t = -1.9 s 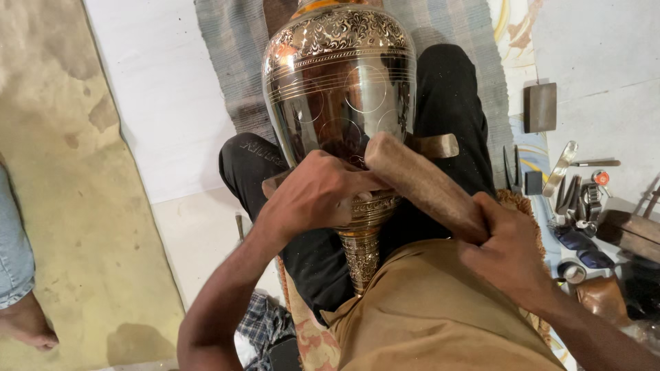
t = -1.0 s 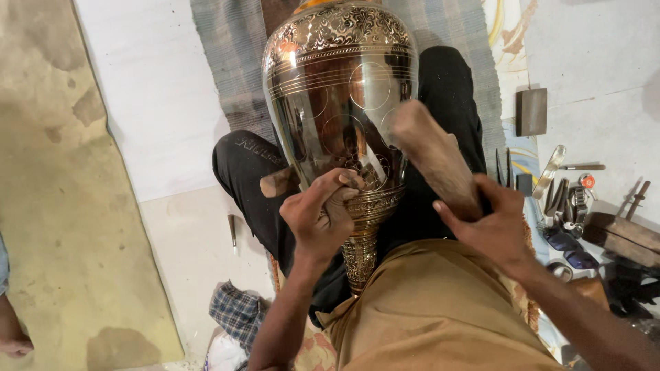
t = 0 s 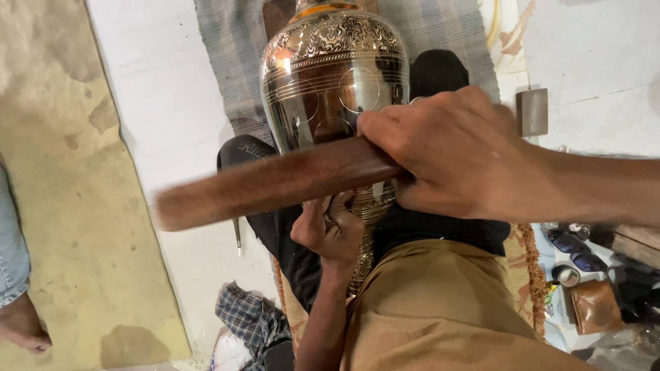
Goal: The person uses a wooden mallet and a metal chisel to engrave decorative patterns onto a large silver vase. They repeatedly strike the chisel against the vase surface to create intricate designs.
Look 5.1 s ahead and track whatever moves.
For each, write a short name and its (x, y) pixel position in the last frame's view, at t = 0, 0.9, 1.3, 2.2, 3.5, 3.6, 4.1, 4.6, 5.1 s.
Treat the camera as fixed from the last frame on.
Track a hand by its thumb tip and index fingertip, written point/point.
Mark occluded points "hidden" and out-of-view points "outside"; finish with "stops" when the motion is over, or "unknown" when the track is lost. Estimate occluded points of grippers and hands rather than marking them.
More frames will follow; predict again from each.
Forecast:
wooden mallet stick: (345, 165) (467, 172) (399, 171) (371, 173) (407, 157) (425, 160) (403, 178) (416, 167) (391, 153)
small metal chisel: hidden (350, 173) (347, 184) hidden hidden (395, 171) (388, 177) (378, 163) (363, 160)
left hand: (332, 206)/(324, 176) (370, 180)/(358, 164) (342, 181)/(339, 171) (343, 184)/(333, 177) (362, 185)/(395, 153) (362, 186)/(402, 160) (363, 171)/(402, 171) (358, 172)/(394, 153) (355, 160)/(364, 147)
right hand: (400, 172)/(379, 137) (439, 227)/(448, 214) (420, 217)/(428, 197) (448, 188)/(432, 147) (448, 207)/(453, 183) (440, 213)/(447, 199) (408, 216)/(417, 209) (421, 210)/(432, 201) (416, 198)/(423, 178)

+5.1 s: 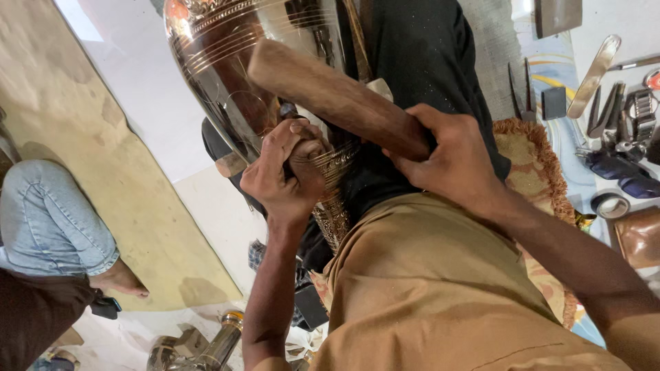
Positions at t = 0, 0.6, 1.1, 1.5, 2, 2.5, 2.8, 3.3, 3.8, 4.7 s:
wooden mallet stick: (351, 106) (311, 98) (363, 110) (389, 107) (406, 114) (380, 121) (372, 118) (378, 109) (333, 52) (370, 104)
small metal chisel: (301, 132) (324, 133) (341, 134) (355, 135) (353, 135) (351, 140) (345, 136) (321, 126) (310, 131) (339, 128)
left hand: (292, 134)/(296, 117) (294, 152)/(304, 131) (311, 158)/(331, 122) (320, 155)/(362, 119) (317, 134)/(363, 120) (318, 146)/(371, 123) (313, 156)/(354, 121) (293, 145)/(319, 116) (301, 142)/(303, 119) (317, 153)/(347, 105)
right hand: (391, 155)/(397, 129) (404, 131)/(403, 95) (429, 151)/(429, 125) (407, 163)/(417, 141) (391, 169)/(399, 152) (395, 168)/(406, 150) (396, 173)/(402, 151) (421, 165)/(426, 139) (409, 126)/(430, 108) (418, 163)/(422, 133)

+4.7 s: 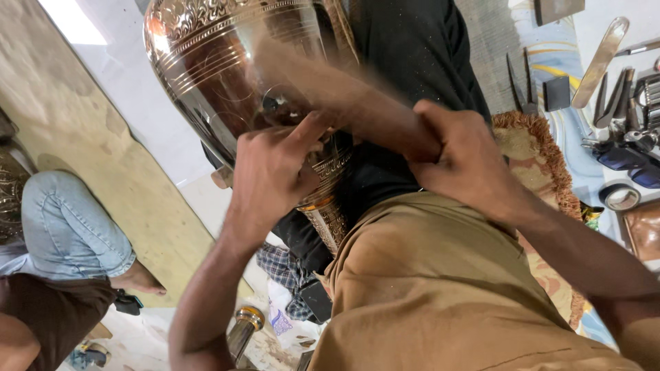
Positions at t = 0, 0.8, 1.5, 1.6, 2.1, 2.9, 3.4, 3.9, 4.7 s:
wooden mallet stick: (356, 105) (426, 105) (381, 74) (340, 107) (341, 100) (285, 143) (271, 99) (358, 92) (414, 99)
small metal chisel: (325, 134) (349, 138) (324, 126) (310, 135) (280, 131) hidden hidden (318, 120) (347, 125)
left hand: (305, 160)/(330, 110) (320, 129)/(364, 121) (291, 159)/(318, 109) (295, 165)/(306, 115) (289, 129)/(288, 129) (313, 145)/(293, 154) (286, 149)/(291, 128) (299, 157)/(315, 98) (311, 120)/(359, 112)
right hand: (410, 163)/(413, 131) (399, 158)/(410, 149) (399, 139)/(406, 111) (406, 150)/(405, 116) (403, 160)/(410, 137) (396, 165)/(328, 122) (381, 128)/(292, 76) (432, 154)/(404, 80) (411, 173)/(440, 112)

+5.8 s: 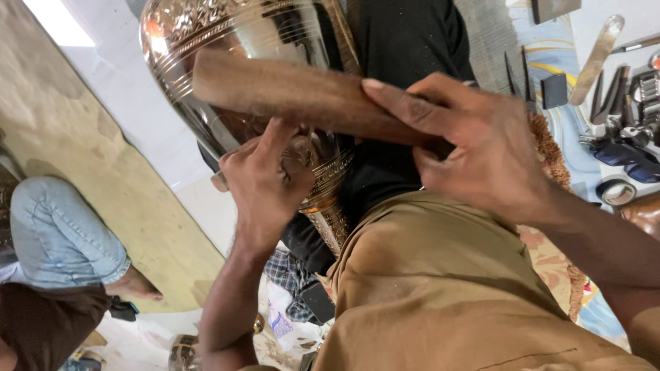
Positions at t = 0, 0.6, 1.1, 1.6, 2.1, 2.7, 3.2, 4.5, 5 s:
wooden mallet stick: (335, 103) (326, 101) (336, 131) (305, 112) (391, 90) (396, 112) (345, 55) (224, 125) (320, 98)
small metal chisel: hidden (273, 142) (292, 134) (311, 127) (330, 120) (341, 133) (299, 129) hidden hidden
left hand: (287, 159)/(295, 102) (269, 139)/(260, 130) (282, 154)/(281, 159) (285, 158)/(289, 138) (286, 153)/(324, 109) (299, 144)/(342, 115) (274, 148)/(296, 115) (272, 166)/(257, 150) (279, 156)/(291, 125)
right hand: (415, 148)/(367, 89) (411, 153)/(381, 85) (371, 125)/(282, 122) (401, 128)/(323, 91) (430, 164)/(433, 91) (421, 173)/(425, 150) (400, 110)/outside (330, 112)/(210, 96) (429, 120)/(367, 72)

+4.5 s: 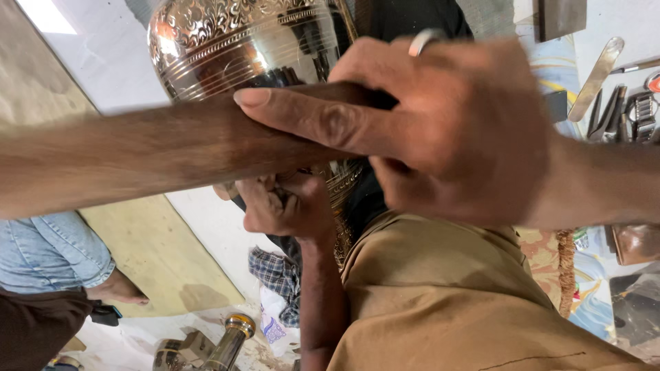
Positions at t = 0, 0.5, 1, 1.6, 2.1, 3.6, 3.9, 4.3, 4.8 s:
wooden mallet stick: (242, 134) (330, 105) (401, 132) (419, 93) (266, 105) (260, 127) (317, 97) (414, 105) (413, 74)
small metal chisel: hidden hidden (337, 126) (330, 125) (280, 151) hidden hidden (320, 125) (315, 122)
left hand: (276, 170)/(261, 154) (283, 160)/(297, 130) (287, 141)/(334, 108) (292, 153)/(331, 113) (271, 149)/(279, 143) (263, 155)/(266, 153) (270, 147)/(271, 117) (280, 146)/(317, 108) (274, 144)/(314, 107)
right hand: (350, 124)/(232, 104) (437, 132)/(382, 83) (432, 191)/(434, 135) (439, 158)/(443, 102) (404, 122)/(310, 85) (364, 112)/(228, 106) (416, 117)/(335, 71) (451, 175)/(454, 115) (449, 163)/(451, 92)

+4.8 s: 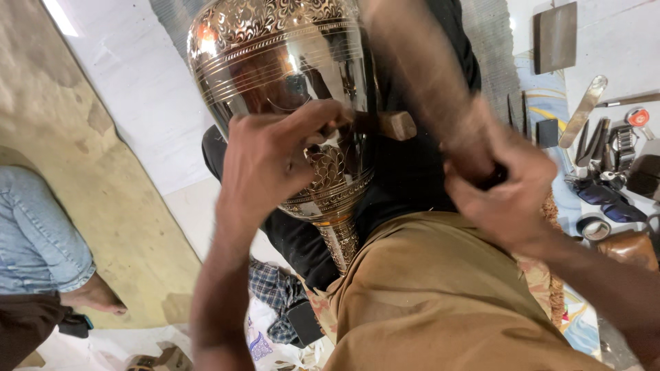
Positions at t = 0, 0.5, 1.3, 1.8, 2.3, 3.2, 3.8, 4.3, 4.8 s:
wooden mallet stick: (433, 88) (367, 92) (343, 126) (310, 117) (319, 119) (395, 80) (455, 130) (421, 132) (319, 72)
small metal chisel: (335, 123) (284, 147) (274, 151) (268, 154) (283, 137) (312, 106) (339, 129) (334, 130) (290, 134)
left hand: (292, 140)/(337, 108) (281, 137)/(282, 114) (310, 160)/(308, 164) (282, 142)/(264, 145) (281, 154)/(277, 158) (294, 134)/(311, 98) (291, 133)/(348, 109) (300, 143)/(340, 118) (286, 136)/(283, 116)
right hand: (458, 174)/(469, 106) (428, 115)/(333, 66) (381, 126)/(260, 145) (408, 143)/(323, 89) (330, 147)/(241, 135) (446, 157)/(434, 74) (455, 196)/(483, 142) (457, 187)/(457, 128) (451, 108)/(351, 40)

